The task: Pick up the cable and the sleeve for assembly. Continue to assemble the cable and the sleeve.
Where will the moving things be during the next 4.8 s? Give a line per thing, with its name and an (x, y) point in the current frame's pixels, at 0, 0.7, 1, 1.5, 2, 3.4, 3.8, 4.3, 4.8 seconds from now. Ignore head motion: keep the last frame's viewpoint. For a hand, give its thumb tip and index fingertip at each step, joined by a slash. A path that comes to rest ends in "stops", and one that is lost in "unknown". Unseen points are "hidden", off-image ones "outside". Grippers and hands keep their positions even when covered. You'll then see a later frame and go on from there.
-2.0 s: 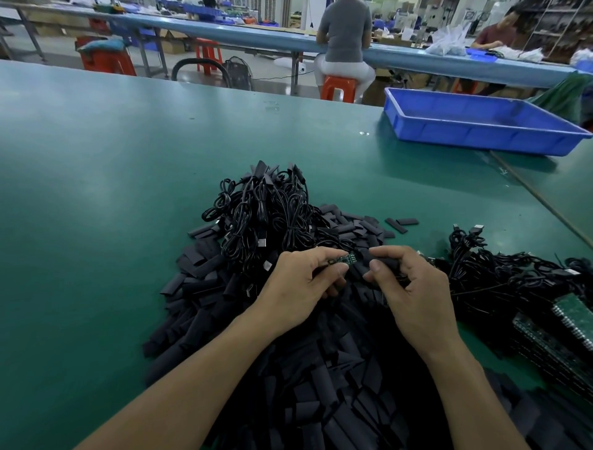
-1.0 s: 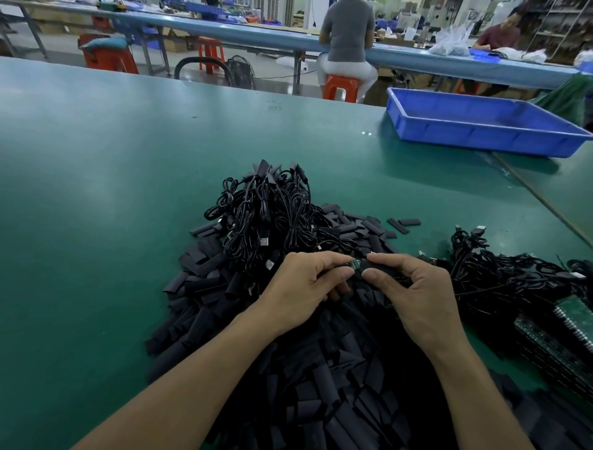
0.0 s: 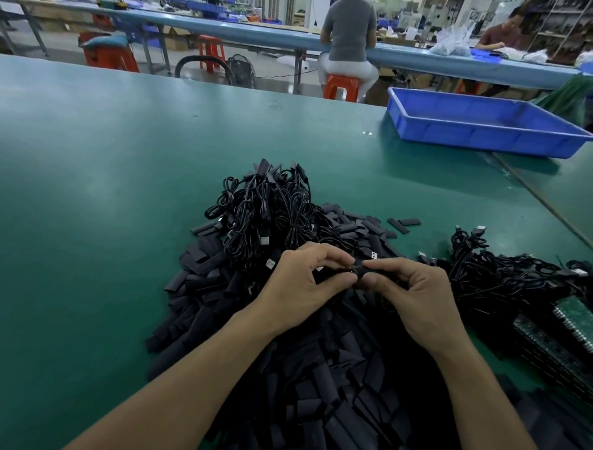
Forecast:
black USB cable with small circuit board: (345, 270) (349, 271) (350, 270) (352, 274) (346, 272) (278, 213) (279, 199) stops
black heat-shrink sleeve: (375, 273) (375, 273) (374, 272) (370, 274) (364, 266) (274, 135) (280, 161) stops
left hand: (351, 275)/(352, 260) (346, 266)/(351, 275) (350, 265)/(345, 278) (348, 268)/(345, 282) (346, 266)/(345, 281) (265, 170)/(276, 161) (341, 190)/(344, 179) (386, 272)/(376, 266) (384, 275)/(378, 271)
right hand: (365, 279)/(363, 263) (363, 280)/(363, 261) (370, 273)/(369, 262) (368, 275)/(364, 265) (365, 266)/(378, 244) (385, 274)/(373, 265) (381, 264)/(382, 235) (382, 270)/(390, 259) (388, 272)/(389, 264)

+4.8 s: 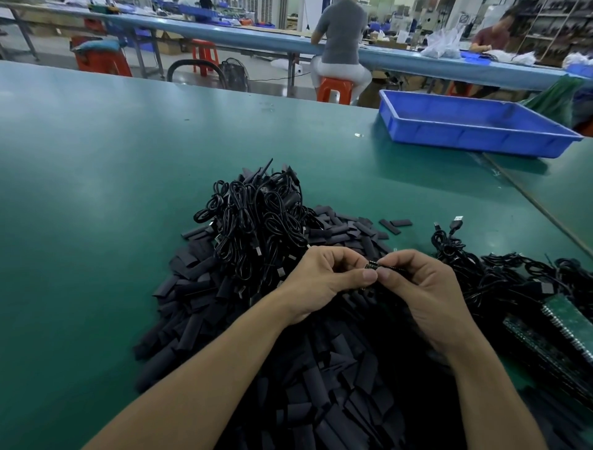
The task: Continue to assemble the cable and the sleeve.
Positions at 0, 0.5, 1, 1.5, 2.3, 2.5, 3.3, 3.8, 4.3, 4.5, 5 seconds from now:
black USB cable with small circuit board: (365, 265) (358, 253) (291, 188) (356, 251) (332, 263) stops
black heat-shrink sleeve: hidden hidden hidden hidden (376, 249) (368, 258) (363, 269) (359, 269) (356, 272) (352, 275) (359, 271)
bunch of black cables joined by a circuit board strip: (391, 270) (393, 262) (426, 264) (418, 267) hidden hidden hidden hidden hidden hidden hidden
left hand: (375, 277)/(368, 273) (368, 256)/(364, 260) (280, 143)/(283, 143) (349, 250)/(365, 222) (321, 256)/(324, 266) (321, 254)/(325, 263) (325, 253)/(331, 261) (317, 250)/(330, 261) (325, 255)/(335, 264) (329, 259)/(332, 262) (333, 269)/(330, 265)
right hand: (378, 273)/(378, 265) (385, 251)/(393, 246) (434, 250)/(441, 247) (352, 277)/(353, 260) (379, 256)/(372, 235) (374, 261)/(361, 245) (353, 269)/(350, 257) (349, 276)/(348, 255) (346, 277)/(340, 258) (344, 280)/(336, 261) (352, 272)/(347, 258)

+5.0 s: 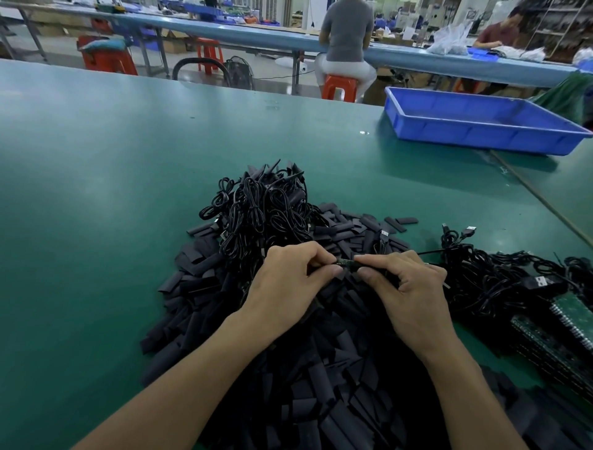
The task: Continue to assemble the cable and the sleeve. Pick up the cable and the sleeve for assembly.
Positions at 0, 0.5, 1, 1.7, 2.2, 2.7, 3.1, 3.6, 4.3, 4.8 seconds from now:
black USB cable with small circuit board: (339, 264) (338, 266) (336, 270) (333, 270) (329, 267) (334, 264) (303, 233) (288, 204) (307, 211) (307, 211)
black heat-shrink sleeve: (365, 268) (360, 269) (357, 271) (354, 264) (347, 261) (365, 251) (336, 171) hidden hidden hidden
bunch of black cables joined by a circuit board strip: hidden hidden hidden hidden hidden hidden hidden (408, 259) (397, 252) (389, 264)
left hand: (339, 266)/(336, 262) (334, 271)/(337, 270) (336, 276)/(337, 265) (335, 273)/(331, 264) (336, 269)/(327, 261) (350, 269)/(340, 248) (318, 201)/(302, 249) (285, 156)/(287, 180) (376, 257)/(377, 247) (377, 269)/(366, 264)
right hand: (358, 269)/(353, 255) (356, 273)/(351, 257) (351, 272)/(348, 260) (353, 270)/(366, 247) (351, 268)/(358, 244) (376, 251)/(385, 244) (384, 253)/(390, 230) (388, 253)/(409, 243) (382, 252)/(392, 235) (373, 264)/(378, 259)

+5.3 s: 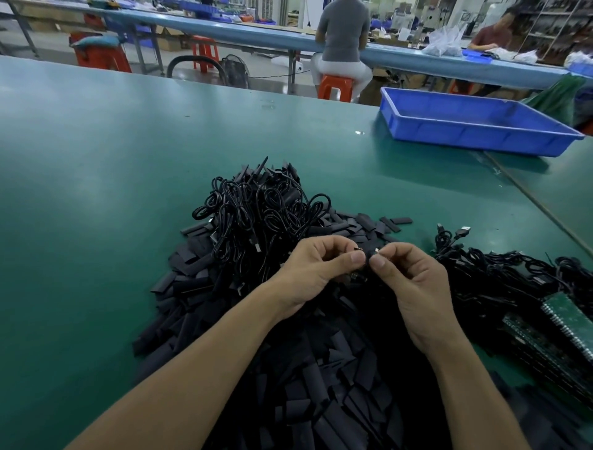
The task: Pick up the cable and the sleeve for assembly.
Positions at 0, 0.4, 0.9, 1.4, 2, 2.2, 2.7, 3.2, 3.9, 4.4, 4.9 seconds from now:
black USB cable with small circuit board: (358, 251) (385, 238) (364, 231) (362, 233) (361, 235) (298, 206) (323, 220) (332, 237) (328, 251) (331, 247) (334, 249)
bunch of black cables joined by a circuit board strip: (385, 259) (427, 245) (426, 233) (409, 254) (448, 238) (461, 249) (452, 247) (423, 239) (450, 308) stops
left hand: (365, 256)/(358, 259) (347, 211)/(349, 214) (301, 193)/(303, 199) (394, 256)/(391, 260) (353, 198)/(353, 205) (275, 156)/(280, 164) (333, 218)/(329, 221) (333, 240)/(337, 214) (329, 245)/(321, 246) (337, 253)/(339, 238) (329, 251)/(330, 242)
right hand: (372, 259)/(375, 254) (448, 240)/(452, 248) (443, 234)/(450, 242) (389, 241)/(397, 226) (458, 244)/(463, 243) (479, 254)/(490, 254) (433, 270)/(497, 230) (393, 255)/(424, 225) (337, 292)/(341, 271) (358, 268)/(357, 267) (349, 283)/(342, 269)

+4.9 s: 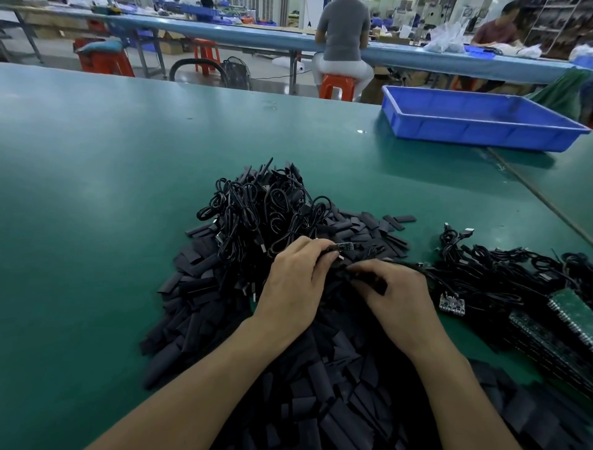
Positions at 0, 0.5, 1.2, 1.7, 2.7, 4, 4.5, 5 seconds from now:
black USB cable with small circuit board: (337, 248) (335, 249) (329, 244) (335, 254) (339, 260) (340, 263) (337, 260) (330, 262)
black heat-shrink sleeve: (369, 277) (380, 265) (374, 261) (367, 259) (363, 268) (364, 266) (358, 254) (348, 254)
left hand: (333, 249)/(334, 241) (334, 250)/(331, 221) (328, 250)/(336, 223) (329, 247)/(334, 234) (338, 256)/(347, 252) (337, 269)/(337, 262) (336, 264)/(334, 259) (333, 265)/(329, 262)
right hand: (354, 282)/(346, 267) (364, 261)/(368, 255) (362, 263)/(366, 246) (358, 264)/(363, 249) (346, 276)/(348, 252) (356, 268)/(357, 261) (357, 258)/(372, 242) (355, 262)/(363, 238)

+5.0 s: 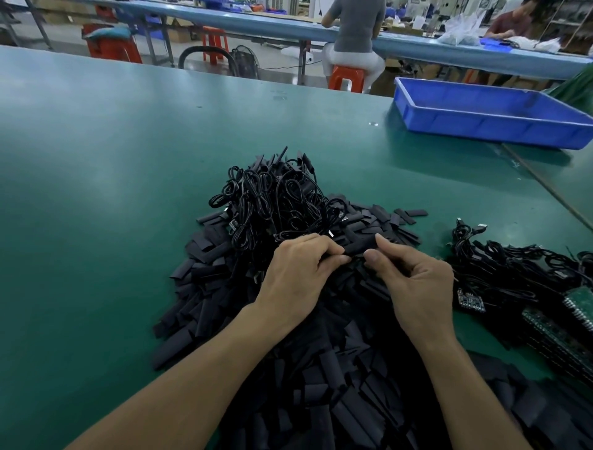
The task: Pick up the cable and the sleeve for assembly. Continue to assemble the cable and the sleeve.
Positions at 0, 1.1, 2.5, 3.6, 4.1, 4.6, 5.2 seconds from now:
black USB cable with small circuit board: (341, 252) (315, 195) (285, 200) stops
black heat-shrink sleeve: (360, 245) (339, 148) hidden hidden hidden hidden hidden
bunch of black cables joined by a circuit board strip: (471, 300) (471, 300) (432, 245) (406, 238) (384, 240) (384, 240) (401, 238)
left hand: (345, 256)/(340, 252) (321, 167)/(318, 174) (438, 248)/(421, 247) (412, 244)/(391, 249) (380, 248)/(378, 246) (383, 251)/(382, 244) (377, 240)/(376, 240)
right hand: (368, 253)/(376, 230) (407, 242)/(408, 232) (360, 269)/(355, 249) (404, 237)/(407, 227) (386, 238)/(388, 236) (392, 240)/(383, 244) (402, 229)/(396, 237)

